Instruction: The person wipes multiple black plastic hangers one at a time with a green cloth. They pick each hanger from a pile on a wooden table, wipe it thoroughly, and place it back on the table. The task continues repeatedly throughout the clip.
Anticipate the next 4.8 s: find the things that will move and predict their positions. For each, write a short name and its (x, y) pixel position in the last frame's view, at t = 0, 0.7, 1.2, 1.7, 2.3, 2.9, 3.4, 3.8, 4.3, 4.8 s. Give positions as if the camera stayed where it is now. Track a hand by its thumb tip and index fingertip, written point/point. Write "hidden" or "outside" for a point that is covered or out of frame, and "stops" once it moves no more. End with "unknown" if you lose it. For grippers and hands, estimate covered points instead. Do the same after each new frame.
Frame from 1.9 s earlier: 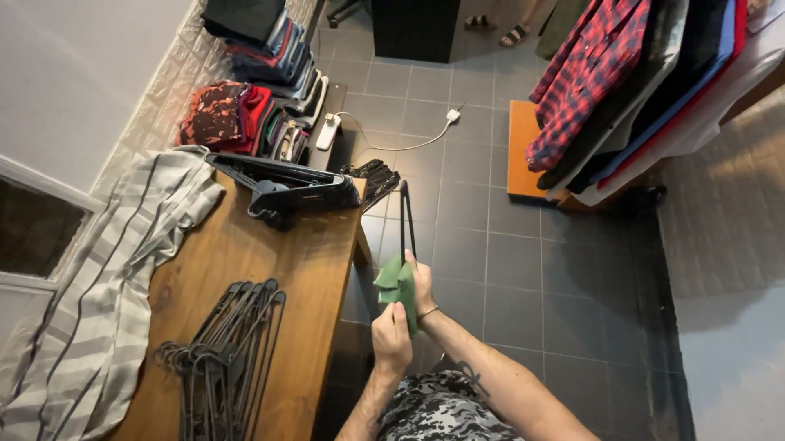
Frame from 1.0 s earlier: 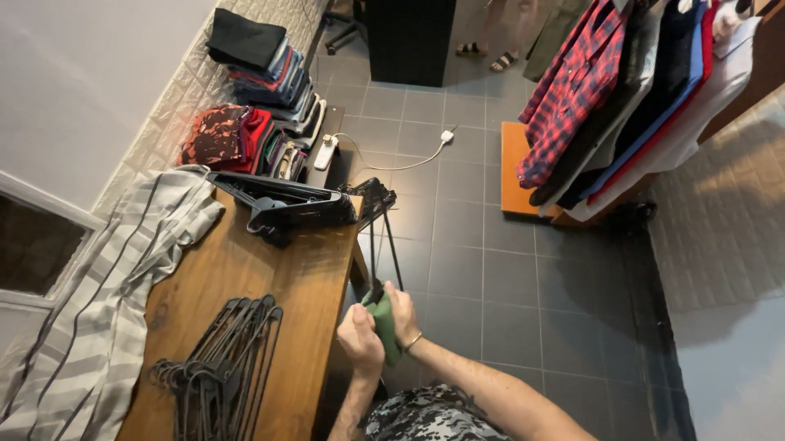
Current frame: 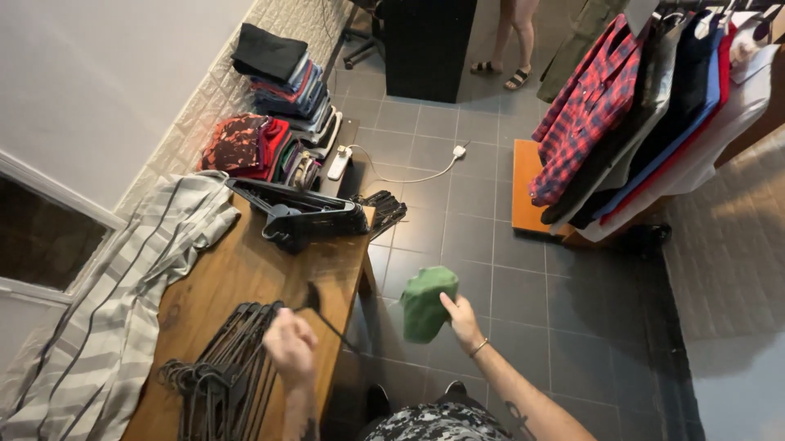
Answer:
green cloth: (426, 303) (461, 255) (447, 268) (508, 293) (483, 366) (402, 261) (371, 240) (389, 252) (358, 255) (365, 311)
black plastic hanger: (321, 294) (434, 314) (426, 325) (415, 337) (358, 262) (313, 208) (290, 200) stops
left hand: (281, 309)/(308, 339) (395, 322)/(390, 351) (396, 325)/(380, 354) (378, 330)/(373, 351) (308, 295)/(317, 321) (287, 239)/(285, 240) (273, 230)/(268, 228) (232, 235)/(254, 224) (356, 261)/(326, 246) (371, 338)/(367, 332)
right hand: (441, 294)/(431, 289) (494, 238)/(474, 237) (468, 282)/(454, 269) (510, 278)/(509, 274) (463, 334)/(443, 315) (398, 230)/(397, 230) (371, 211)/(376, 211) (389, 218)/(381, 232) (372, 247)/(356, 253) (362, 293)/(355, 302)

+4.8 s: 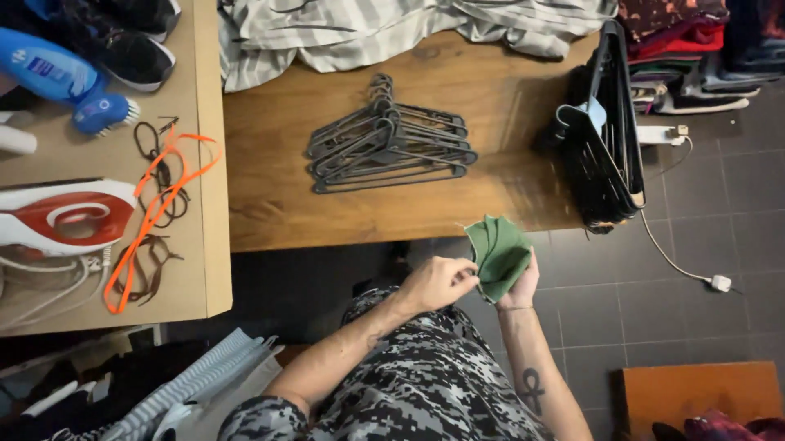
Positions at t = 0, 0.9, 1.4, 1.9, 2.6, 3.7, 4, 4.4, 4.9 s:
green cloth: (498, 256) (366, 123) (371, 137) (374, 123) (370, 136) (513, 239) (504, 277) (515, 295) (496, 273)
black plastic hanger: (390, 145) (390, 145) (390, 145) (390, 145) (387, 142) (486, 194) (492, 212) (504, 200) (531, 219)
left hand: (476, 279)/(480, 270) (370, 215)/(368, 218) (350, 211)/(349, 214) (358, 220)/(358, 222) (351, 236)/(349, 241) (486, 225)/(491, 219) (490, 252)/(497, 254) (493, 240)/(498, 249) (497, 245)/(496, 246)
right hand: (513, 242)/(499, 236) (377, 133)/(368, 128) (382, 134)/(378, 132) (389, 128)/(378, 119) (386, 147)/(377, 128) (496, 233)/(504, 229) (497, 270)/(511, 268) (551, 302)/(538, 280) (487, 262)/(497, 251)

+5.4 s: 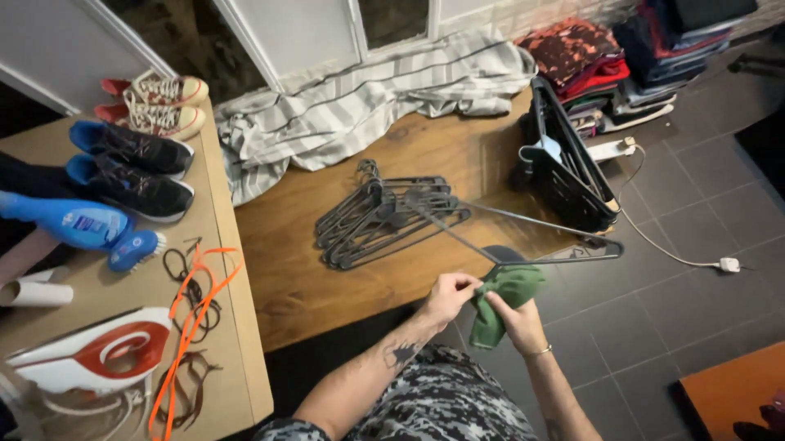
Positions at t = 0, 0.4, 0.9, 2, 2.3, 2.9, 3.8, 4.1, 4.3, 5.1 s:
green cloth: (503, 296) (506, 301) (512, 279) (528, 316) (525, 313) (519, 323) (571, 348) (566, 355) (587, 356) (543, 279)
black plastic hanger: (509, 239) (513, 232) (562, 251) (575, 288) (581, 289) (496, 312) (485, 279) (507, 243) (517, 244) (594, 276)
left hand: (483, 284)/(485, 282) (474, 266)/(479, 276) (493, 273)/(497, 283) (506, 285)/(511, 296) (507, 291)/(510, 302) (507, 335)/(512, 336) (469, 293)/(472, 295) (464, 252)/(466, 260) (465, 241)/(469, 253) (526, 283)/(505, 304)
right hand: (484, 291)/(492, 278) (492, 300)/(496, 288) (516, 291)/(508, 270) (547, 290)/(537, 286) (537, 311)/(521, 295) (490, 303)/(506, 305) (583, 308)/(570, 330) (617, 349)/(597, 337) (636, 357)/(615, 344) (560, 276)/(549, 292)

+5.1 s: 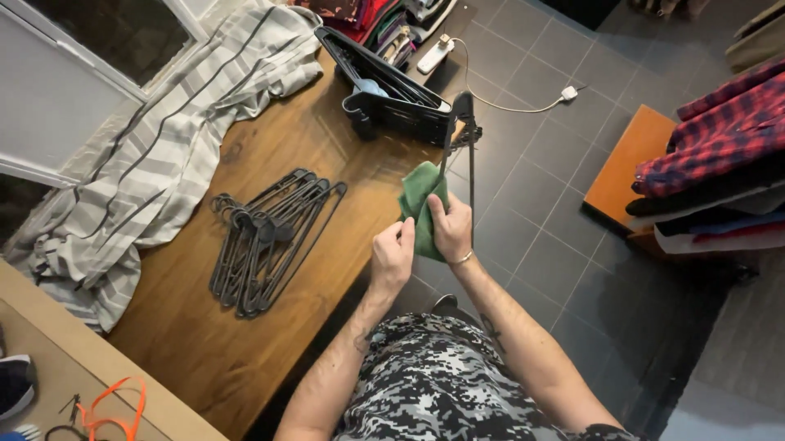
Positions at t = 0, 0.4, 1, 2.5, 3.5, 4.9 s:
green cloth: (423, 206) (424, 200) (428, 201) (378, 249) (437, 225) (400, 206)
black plastic hanger: (456, 178) (458, 188) (455, 188) (373, 200) (328, 193) (406, 190)
left hand: (408, 220)/(403, 249) (408, 222)/(405, 254) (414, 233)/(415, 260) (312, 219)/(329, 240) (277, 226)/(290, 253) (368, 229)/(378, 254)
right hand: (432, 194)/(435, 213) (440, 185)/(438, 210) (438, 174)/(439, 198) (365, 246)/(382, 250) (467, 220)/(455, 235) (398, 189)/(400, 178)

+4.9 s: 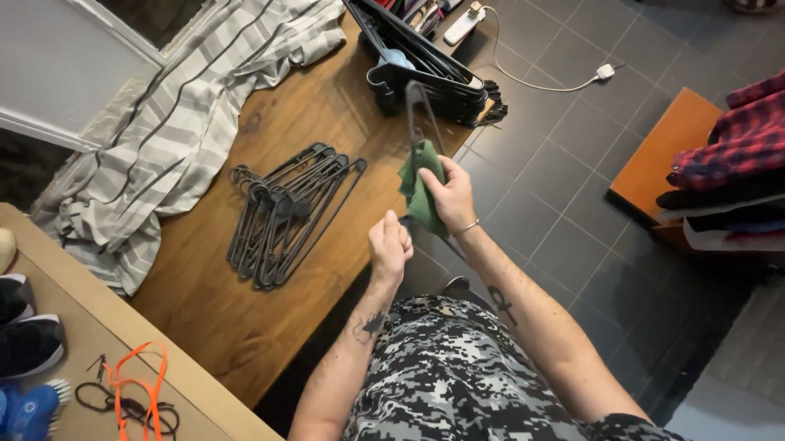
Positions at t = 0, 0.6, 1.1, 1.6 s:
green cloth: (422, 187) (407, 204) (428, 232) (470, 232)
black plastic hanger: (429, 172) (411, 167) (352, 164) (350, 158)
left hand: (388, 211)/(397, 236) (367, 202)/(371, 227) (302, 195)/(311, 221) (306, 204)/(315, 231)
right hand: (421, 170)/(423, 159) (402, 187)/(404, 176) (434, 246)/(424, 219) (503, 208)/(471, 198)

